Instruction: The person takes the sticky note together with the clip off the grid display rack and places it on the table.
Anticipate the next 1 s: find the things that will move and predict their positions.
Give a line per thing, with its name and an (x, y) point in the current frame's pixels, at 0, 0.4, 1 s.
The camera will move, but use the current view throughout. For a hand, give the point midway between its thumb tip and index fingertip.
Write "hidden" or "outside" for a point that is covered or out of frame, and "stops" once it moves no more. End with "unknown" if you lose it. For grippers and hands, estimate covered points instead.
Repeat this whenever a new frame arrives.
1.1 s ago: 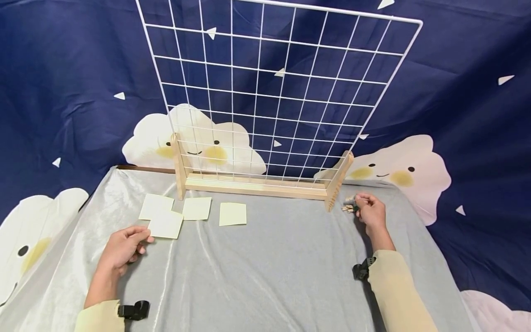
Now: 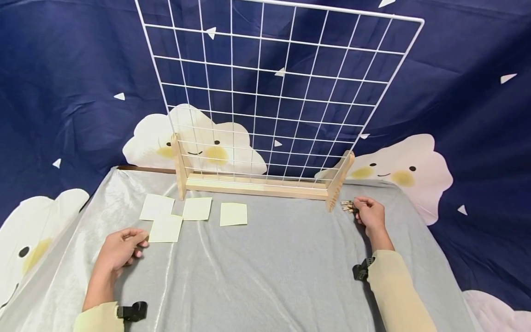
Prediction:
left hand: (154, 233) (157, 227) (168, 214)

